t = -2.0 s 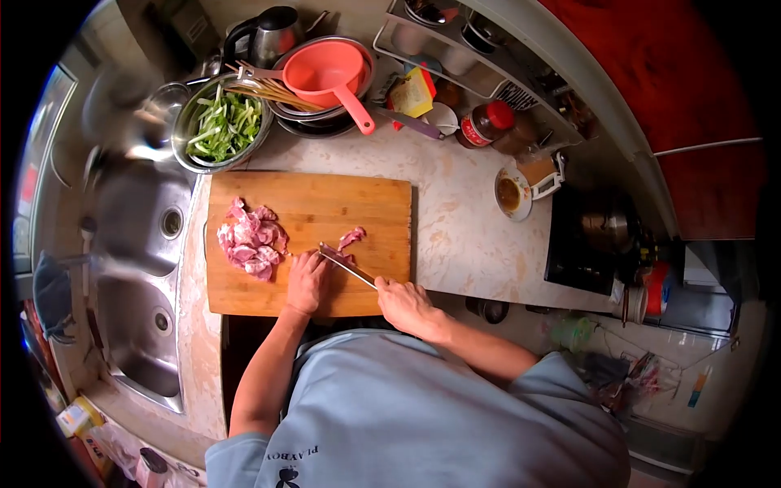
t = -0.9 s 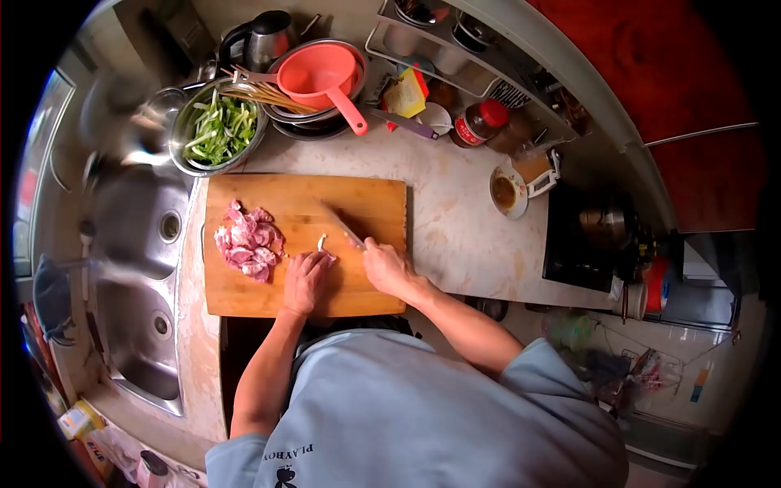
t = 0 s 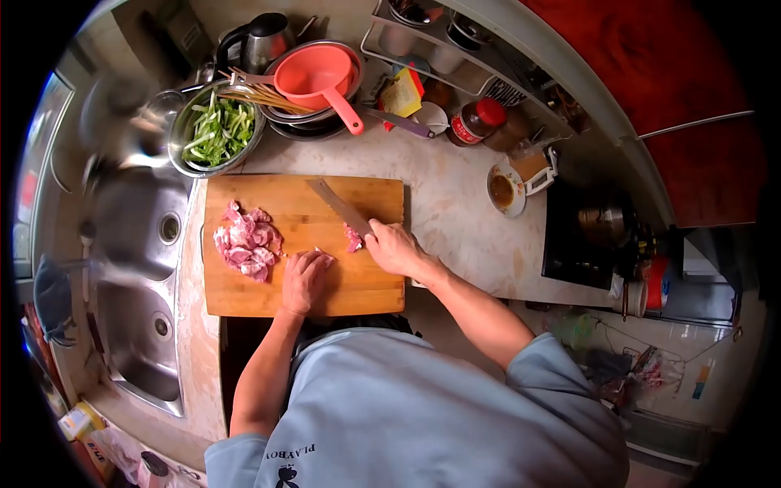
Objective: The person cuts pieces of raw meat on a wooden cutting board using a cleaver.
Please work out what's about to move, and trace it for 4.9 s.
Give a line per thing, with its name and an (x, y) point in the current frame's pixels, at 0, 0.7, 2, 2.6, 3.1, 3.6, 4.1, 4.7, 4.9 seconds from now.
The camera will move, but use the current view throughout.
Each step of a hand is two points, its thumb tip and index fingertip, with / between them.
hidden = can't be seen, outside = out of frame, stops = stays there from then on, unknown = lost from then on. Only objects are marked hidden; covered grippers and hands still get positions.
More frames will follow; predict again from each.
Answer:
steel cleaver: (342, 209) (316, 254) (337, 270) (331, 266) (340, 244) (329, 271) (322, 270) (323, 267) (355, 238)
slice of raw meat: hidden hidden hidden hidden hidden hidden hidden (263, 258) (285, 257)
left hand: (324, 266)/(327, 258) (319, 273)/(324, 262) (318, 277)/(321, 265) (318, 273)/(319, 265) (318, 270)/(319, 264) (316, 274)/(316, 267) (248, 274)/(247, 262) (263, 265)/(259, 267) (278, 254)/(279, 251)
right hand: (368, 234)/(375, 231) (357, 277)/(356, 272) (374, 296)/(371, 288) (370, 287)/(368, 280) (364, 267)/(368, 266) (359, 291)/(364, 288) (353, 290)/(360, 289) (351, 289)/(361, 289) (375, 264)/(383, 267)

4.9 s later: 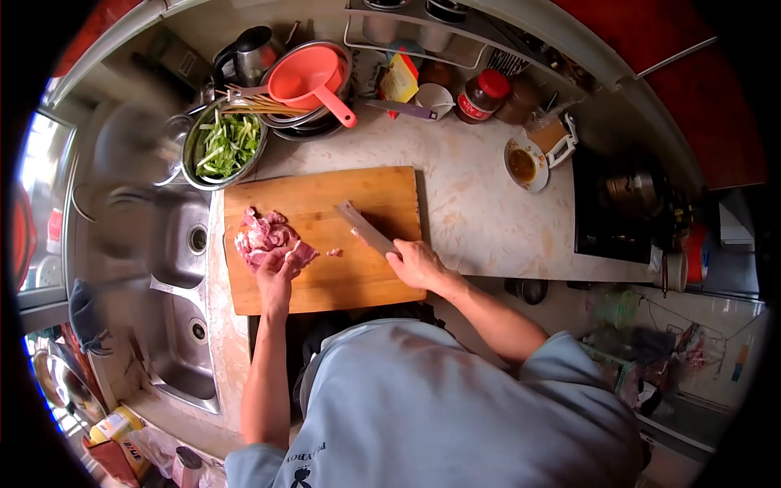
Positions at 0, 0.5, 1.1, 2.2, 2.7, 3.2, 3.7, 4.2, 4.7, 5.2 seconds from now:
steel cleaver: (366, 229) (359, 245) (369, 245) (351, 244) (336, 248) (353, 264) (350, 236) (350, 234) (380, 229) (333, 249)
slice of raw meat: (299, 255) (300, 258) (339, 258) (338, 255) (340, 258) (337, 262) (339, 256) (339, 255) (339, 254) (338, 260)
left hand: (292, 252)/(293, 250) (294, 257)/(295, 253) (342, 268)/(337, 249) (339, 265)/(338, 255) (343, 268)/(340, 256) (338, 266)/(336, 258) (344, 270)/(339, 257) unknown
right hand: (388, 254)/(398, 256) (380, 269)/(391, 270) (388, 276)/(389, 258) (377, 279)/(379, 262) (365, 273)/(370, 264) (384, 295)/(387, 279) (373, 265)/(375, 252) (372, 261)/(374, 253) (398, 253)/(403, 245) (364, 273)/(368, 266)

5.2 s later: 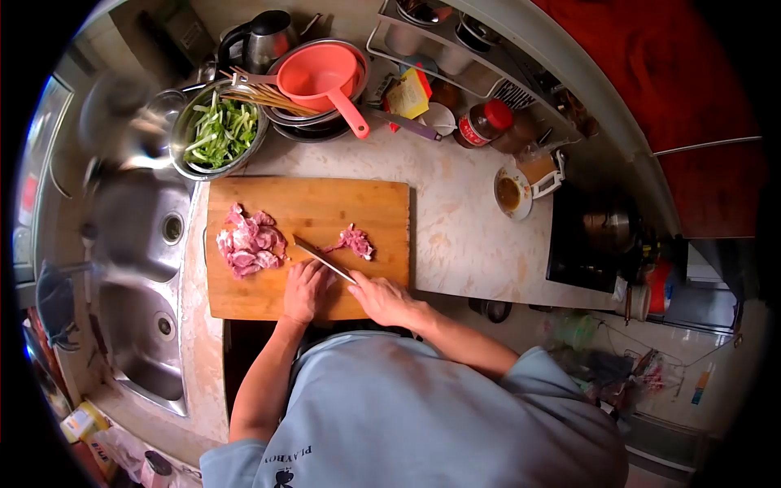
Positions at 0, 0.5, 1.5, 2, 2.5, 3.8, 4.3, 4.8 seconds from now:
steel cleaver: (325, 260) (344, 278) (341, 276) (342, 280) (350, 255) (331, 272) (348, 286) (340, 284)
right hand: (356, 287)/(358, 279) (373, 310)/(376, 296) (367, 309)/(372, 292) (371, 310)/(377, 302) (368, 279)/(377, 282) (363, 291)/(372, 290) (379, 313)/(388, 310) (375, 308)/(383, 306)

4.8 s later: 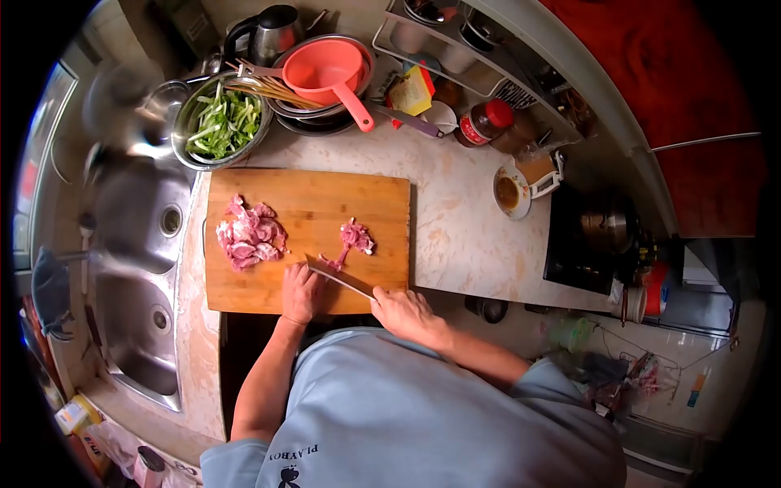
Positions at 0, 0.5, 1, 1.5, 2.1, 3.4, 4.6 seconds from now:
steel cleaver: (340, 277) (361, 242) (333, 271) (344, 282) (338, 281) (339, 264) (325, 276)
right hand: (375, 301)/(383, 300) (375, 266)/(383, 269) (364, 297)/(371, 295) (377, 309)/(386, 308) (372, 307)/(379, 304) (371, 287)/(374, 283) (362, 299)/(365, 293)

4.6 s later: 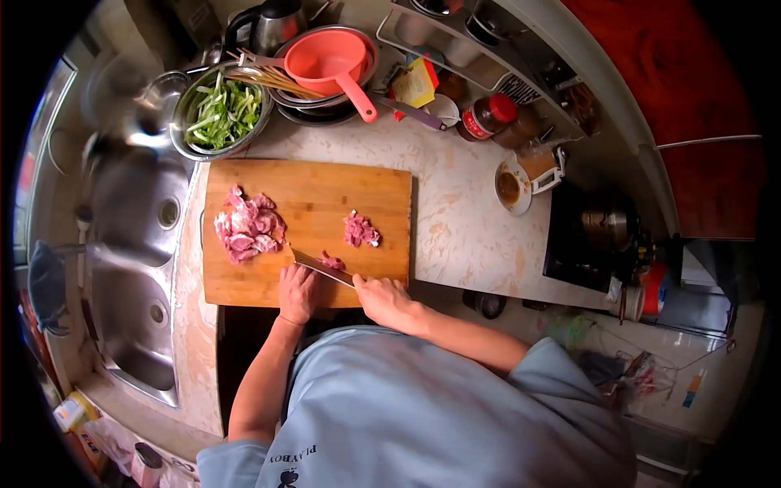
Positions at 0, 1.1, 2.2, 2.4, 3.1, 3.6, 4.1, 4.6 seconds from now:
steel cleaver: (325, 268) (336, 279) (341, 280) (322, 270) (330, 263) (337, 260) (358, 247) (357, 248)
slice of raw meat: hidden hidden hidden hidden (266, 245) (267, 249) (317, 252) (328, 262)
left hand: (314, 280)/(318, 274) (314, 279)/(316, 271) (314, 278)/(315, 269) (313, 277)/(314, 269) (254, 282)/(248, 266) (257, 256)/(265, 256) (319, 262)/(316, 251) (316, 259)/(320, 241)
right hand: (363, 292)/(365, 287) (375, 298)/(378, 294) (377, 298)/(383, 297) (357, 293)/(362, 291) (360, 283)/(366, 283) (364, 284)/(373, 283) (376, 278)/(384, 276) (375, 283)/(384, 280)

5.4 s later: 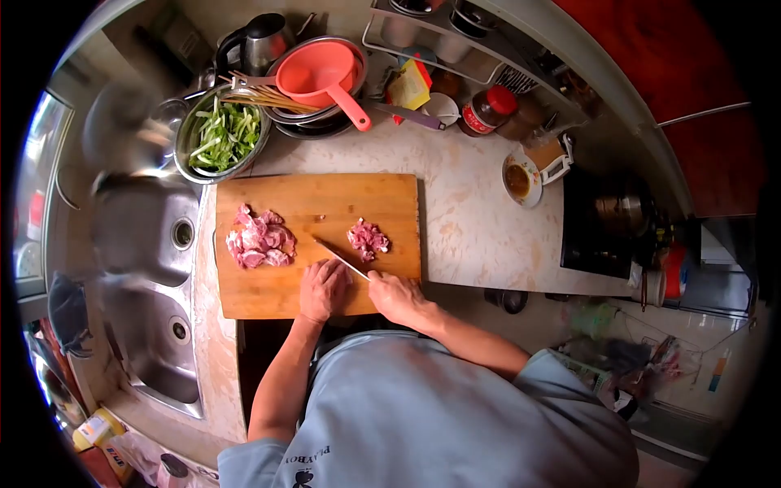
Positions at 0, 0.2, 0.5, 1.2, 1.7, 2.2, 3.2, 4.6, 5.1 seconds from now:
steel cleaver: (342, 259) (353, 267) (343, 267) (338, 257) (357, 280) (350, 271) (339, 269) (358, 270) (360, 244)
right hand: (375, 287)/(375, 282) (385, 297)/(388, 290) (379, 298)/(380, 291) (375, 281)/(375, 273) (392, 309)/(389, 300) (388, 297)/(386, 288) (376, 295)/(374, 286) (394, 289)/(397, 285) (392, 264)/(396, 263)

